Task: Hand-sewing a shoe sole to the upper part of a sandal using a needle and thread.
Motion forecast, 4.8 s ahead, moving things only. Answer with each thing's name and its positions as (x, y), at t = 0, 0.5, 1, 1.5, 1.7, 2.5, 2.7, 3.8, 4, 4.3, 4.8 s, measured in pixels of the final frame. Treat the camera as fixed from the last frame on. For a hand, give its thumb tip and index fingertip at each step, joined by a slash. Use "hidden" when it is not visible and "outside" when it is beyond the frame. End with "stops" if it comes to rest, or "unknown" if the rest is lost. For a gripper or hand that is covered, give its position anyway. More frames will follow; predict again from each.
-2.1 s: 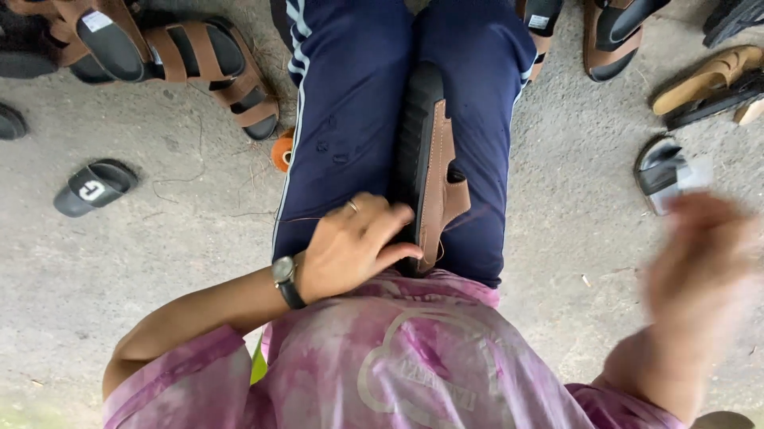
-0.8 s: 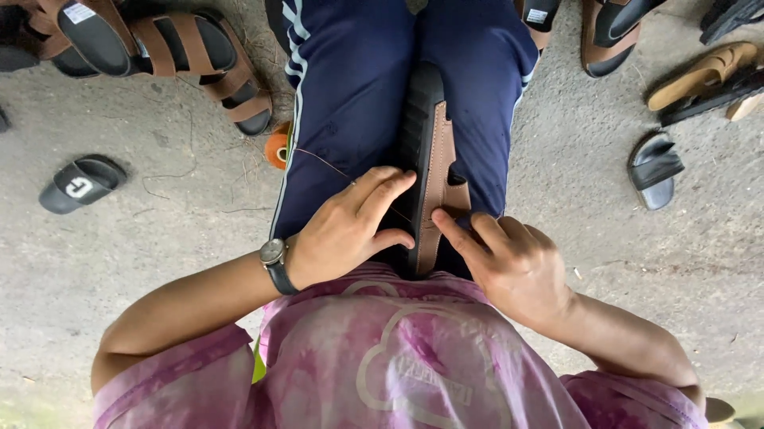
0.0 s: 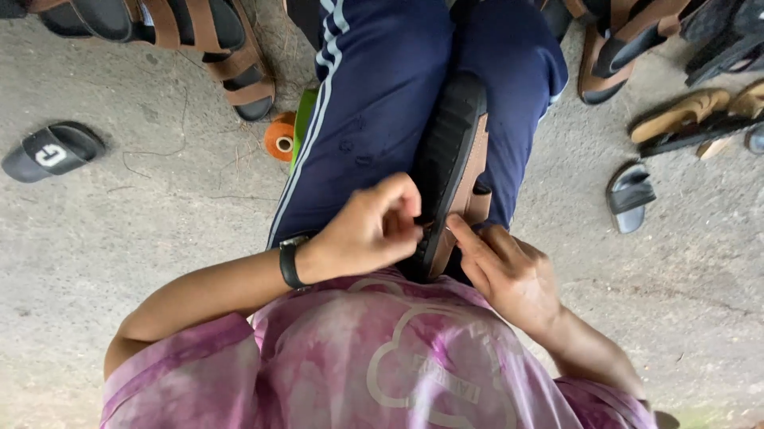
brown sandal with black sole: (456, 176) (450, 176) (442, 184) (448, 180) (452, 175) (456, 174) (457, 170) (448, 171) (451, 171) (461, 166) (455, 165)
sewing needle awl: (439, 229) (454, 253) (463, 244) (488, 259) (462, 235) (435, 214) (427, 209) (469, 256) (477, 258) (490, 260) (466, 216)
orange-brown sewing thread: (424, 226) (340, 223) (398, 226) (432, 172) (405, 180) (342, 164) (342, 164) (331, 208) (326, 199) (334, 195) (409, 142)
left hand: (421, 237)/(420, 216) (442, 265)/(438, 257) (418, 264)/(389, 225) (448, 55)/(433, 115) (372, 108)/(384, 86) (428, 239)/(446, 160) (432, 239)/(441, 163) (437, 255)/(423, 254) (441, 266)/(427, 226) (435, 220)/(434, 235) (395, 56)/(395, 57)
right hand: (463, 246)/(451, 222) (499, 266)/(491, 259) (456, 279)/(487, 222) (464, 247)/(452, 232) (478, 246)/(469, 223) (497, 238)/(456, 211) (446, 224)/(451, 207) (540, 254)/(530, 250) unknown

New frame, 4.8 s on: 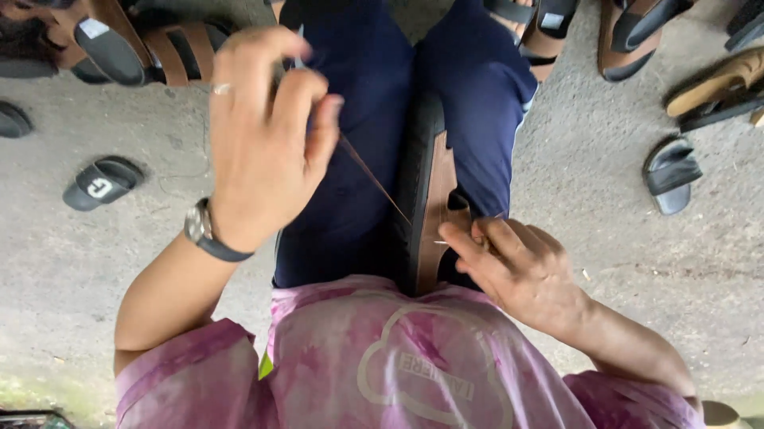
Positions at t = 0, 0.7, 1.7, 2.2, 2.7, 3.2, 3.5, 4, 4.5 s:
sewing needle awl: (444, 243) (425, 223) (453, 240) (449, 249) (483, 238) (484, 266) (435, 233) (432, 226) (442, 224)
orange-brown sewing thread: (376, 181) (321, 187) (321, 229) (324, 242) (394, 236) (402, 201) (388, 222) (388, 222) (406, 224)
left hand: (339, 115)/(342, 114) (422, 251)/(419, 186) (424, 258)/(438, 253) (445, 281)/(422, 278) (411, 273)/(376, 236) (394, 89)/(399, 147) (394, 229)/(398, 171) (420, 251)/(419, 186) (394, 229)/(403, 225)
right hand: (455, 262)/(452, 227) (458, 241)/(436, 221) (484, 248)/(471, 248) (474, 261)/(471, 255) (498, 269)/(520, 208) (464, 248)/(443, 241) (469, 237)/(441, 228) (471, 241)/(441, 221) (441, 234)/(450, 212)

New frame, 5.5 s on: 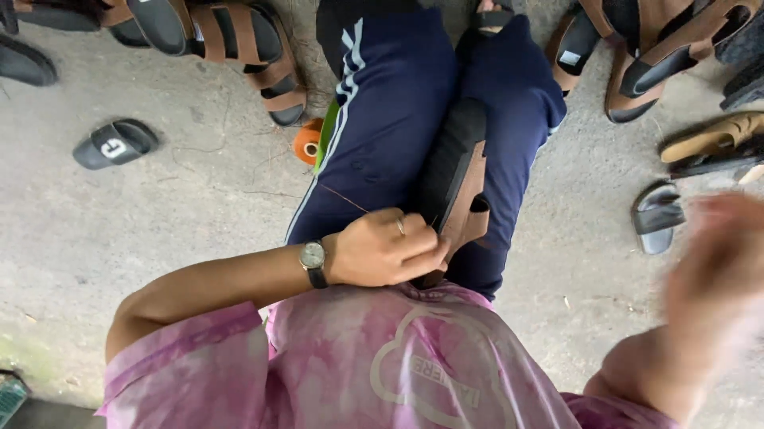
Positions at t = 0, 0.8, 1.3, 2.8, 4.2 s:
orange-brown sewing thread: (346, 199) (429, 167) (446, 143) (345, 185) (363, 142)
left hand: (444, 259)/(442, 242) (422, 47)/(401, 92) (437, 223)/(439, 178) (449, 255)/(438, 221) (443, 217)/(451, 156)
right hand: (638, 226)/(644, 214) (474, 237)/(466, 220) (501, 224)/(466, 197) outside/(728, 239) (506, 216)/(470, 191)

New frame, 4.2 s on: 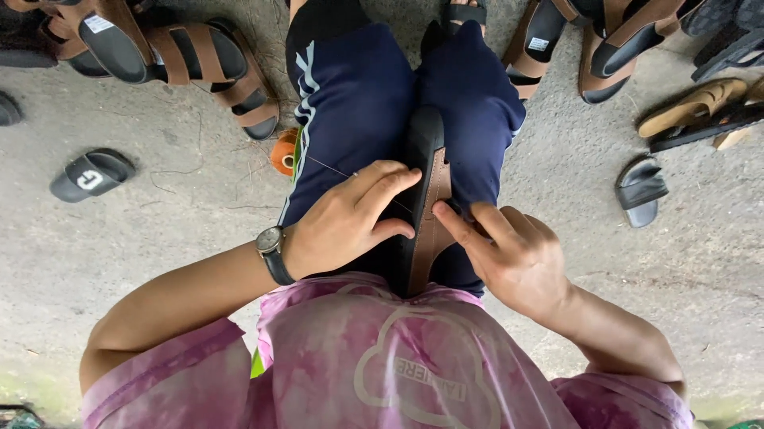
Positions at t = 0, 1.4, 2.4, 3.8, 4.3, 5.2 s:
sewing needle awl: hidden (455, 250) (448, 221) (542, 207) (505, 205) (444, 202)
orange-brown sewing thread: (330, 167) (323, 207) (398, 140) (465, 204) (327, 190) (412, 184)
left hand: (417, 233)/(418, 175) (432, 257)/(420, 245) (375, 46)/(386, 73) (440, 213)/(446, 197) (434, 247)/(415, 228) (383, 146)/(391, 101)
right hand: (478, 228)/(441, 207) (519, 238)/(519, 229) (467, 228)/(457, 202) (515, 226)/(479, 201) (727, 186)/(699, 201) (482, 203)/(452, 192)

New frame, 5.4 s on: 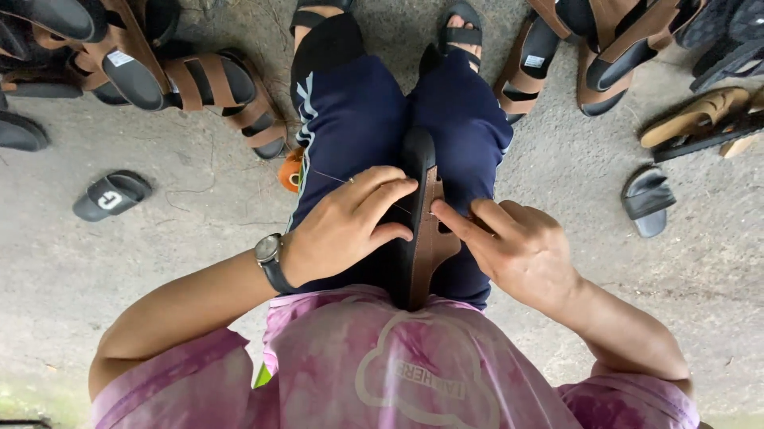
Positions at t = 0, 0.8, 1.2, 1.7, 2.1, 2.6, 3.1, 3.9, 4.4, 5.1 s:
brown sandal with black sole: (425, 219) (424, 216) (424, 204) (427, 219) (430, 217) (433, 229) (429, 218) (429, 207) (435, 200) (414, 235)
sewing needle awl: (433, 217) (429, 214) (494, 200) (594, 178) (550, 214) (501, 254) (437, 207) (441, 203) (436, 209) (428, 218)
orange-brown sewing thread: (328, 176) (400, 216) (327, 202) (467, 207) (475, 217) (472, 224) (411, 200) (400, 210) (338, 186) (316, 219)
left hand: (416, 231)/(415, 184) (401, 227)/(404, 218) (436, 231)/(449, 220) (431, 253)/(414, 244) (428, 260)/(417, 232) (422, 156)/(450, 188) (392, 181)/(400, 141) (406, 234)/(406, 234) (438, 218)/(458, 210) (410, 267)/(404, 252)
right hand: (476, 224)/(437, 204) (443, 229)/(444, 205) (509, 235)/(471, 223) (610, 207)/(603, 199) (619, 199)/(641, 195) (471, 241)/(461, 234) (475, 207)/(443, 196) (447, 218)/(450, 196) (526, 230)/(485, 218) (431, 263)/(447, 196)

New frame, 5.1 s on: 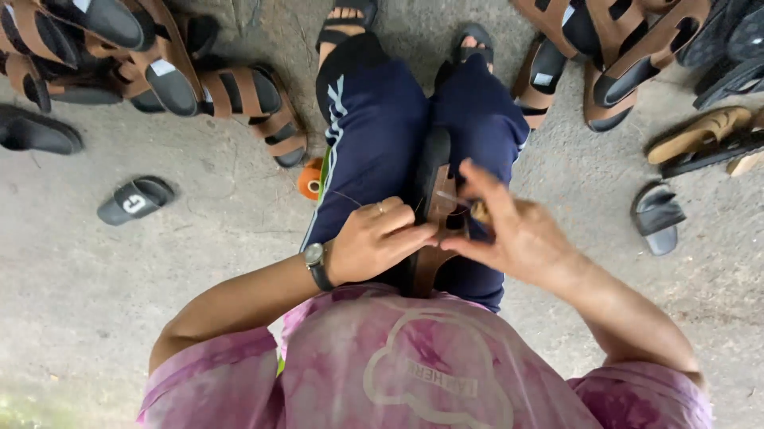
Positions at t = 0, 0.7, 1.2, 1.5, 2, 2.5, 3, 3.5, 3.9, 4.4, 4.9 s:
brown sandal with black sole: (438, 212) (439, 190) (437, 189) (438, 189) (438, 180) (443, 188) (446, 181) (447, 188) (446, 178) stops
sewing needle awl: (451, 198) (494, 205) (445, 181) (446, 178) (441, 181) (462, 192) (487, 206) hidden hidden hidden (443, 163)
orange-brown sewing thread: (346, 198) (425, 130) (354, 133) (354, 133) (354, 133) (434, 185) (355, 167) (466, 193) (429, 127) (358, 128) (358, 128)
left hand: (434, 243)/(428, 228) outside/(441, 60) (422, 197)/(429, 148) (430, 195)/(432, 152) (433, 193)/(418, 165) (436, 190)/(431, 173) (444, 202)/(440, 207) (438, 157)/(440, 185) outside/(411, 56) (439, 183)/(440, 137) (446, 178)/(427, 148)
right hand: (452, 243)/(470, 175) (467, 196)/(451, 189) (485, 191)/(448, 171) (488, 186)/(444, 167) (458, 197)/(459, 176) (497, 190)/(466, 168) (538, 198)/(519, 198) (483, 202)/(474, 191) (471, 189)/(463, 174) (498, 170)/(454, 151) (474, 176)/(465, 161)

